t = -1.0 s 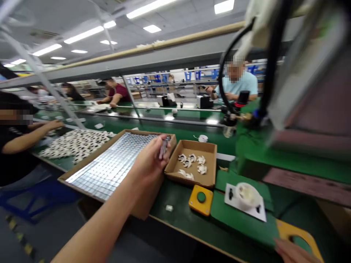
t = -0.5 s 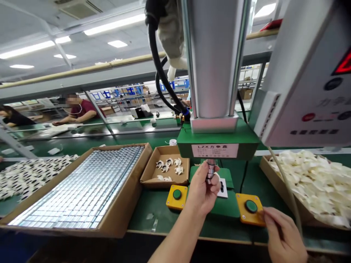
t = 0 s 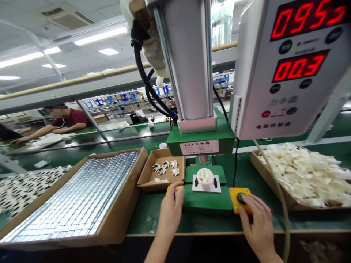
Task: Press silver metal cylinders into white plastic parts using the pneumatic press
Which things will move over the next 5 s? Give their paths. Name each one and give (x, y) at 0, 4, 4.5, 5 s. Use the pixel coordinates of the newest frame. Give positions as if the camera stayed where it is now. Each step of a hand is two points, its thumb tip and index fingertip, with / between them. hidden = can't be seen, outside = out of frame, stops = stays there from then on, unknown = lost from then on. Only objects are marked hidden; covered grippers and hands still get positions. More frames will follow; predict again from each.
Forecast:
silver metal cylinder stack: hidden (184, 206) (178, 205) (171, 204)
left hand: (184, 187)/(184, 184) (187, 197)/(190, 188) (171, 205)/(177, 197) (172, 202)/(177, 196)

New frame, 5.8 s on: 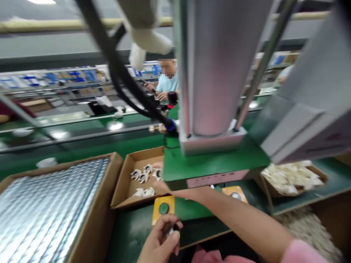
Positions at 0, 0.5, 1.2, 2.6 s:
silver metal cylinder stack: (173, 231) (186, 197) hidden hidden
white plastic part: (158, 174) hidden hidden (150, 169)
left hand: (178, 229)/(177, 220) (186, 187)/(192, 196) (199, 178)/(200, 188) (201, 196)/(201, 199)
right hand: (159, 182)/(155, 181) (261, 170)/(255, 167) (273, 160)/(276, 167) (211, 188)/(210, 190)

